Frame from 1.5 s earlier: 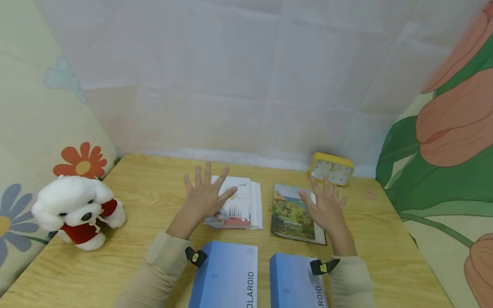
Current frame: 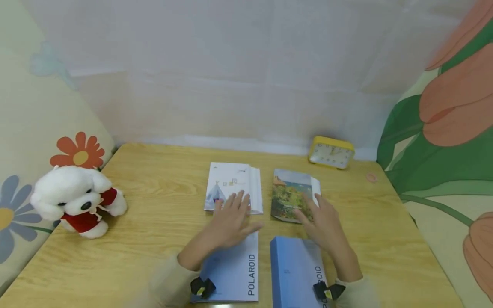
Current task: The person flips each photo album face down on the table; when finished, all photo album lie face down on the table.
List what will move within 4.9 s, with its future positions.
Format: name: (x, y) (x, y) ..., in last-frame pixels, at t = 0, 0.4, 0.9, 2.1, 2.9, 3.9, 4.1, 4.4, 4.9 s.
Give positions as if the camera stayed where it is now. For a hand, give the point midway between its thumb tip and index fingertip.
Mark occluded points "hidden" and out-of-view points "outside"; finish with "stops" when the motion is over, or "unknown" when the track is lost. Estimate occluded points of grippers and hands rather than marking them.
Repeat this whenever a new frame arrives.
blue Polaroid photo album: (298, 274) (298, 274) (299, 274) (292, 259) (304, 260) (303, 264) stops
left hand: (239, 205) (260, 254) (265, 278) (276, 260) (283, 266) (236, 268) (211, 267) (196, 270) (196, 265)
right hand: (282, 199) (278, 234) (275, 238) (277, 218) (289, 223) (263, 221) (236, 224) (225, 231) (214, 230)

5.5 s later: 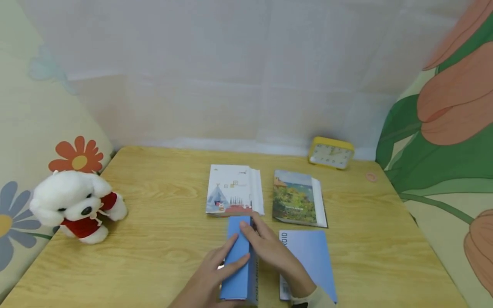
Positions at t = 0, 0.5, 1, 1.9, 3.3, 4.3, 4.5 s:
blue Polaroid photo album: (240, 258) (247, 258) (245, 258) (230, 263) (234, 263) stops
green landscape photo album: (299, 198) (299, 198) (299, 198) (299, 198) (298, 198) (291, 188) (296, 189)
left hand: (234, 275) (239, 265) unknown
right hand: (225, 214) (232, 215) (231, 213) (232, 229) (286, 175) (278, 156) (285, 156)

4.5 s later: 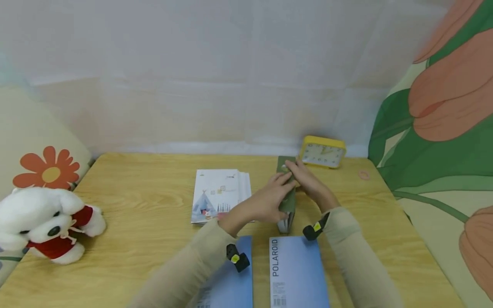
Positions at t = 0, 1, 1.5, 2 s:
left hand: (277, 196) (277, 203) (268, 206) (263, 210)
right hand: (274, 158) (272, 160) (282, 177) (284, 187)

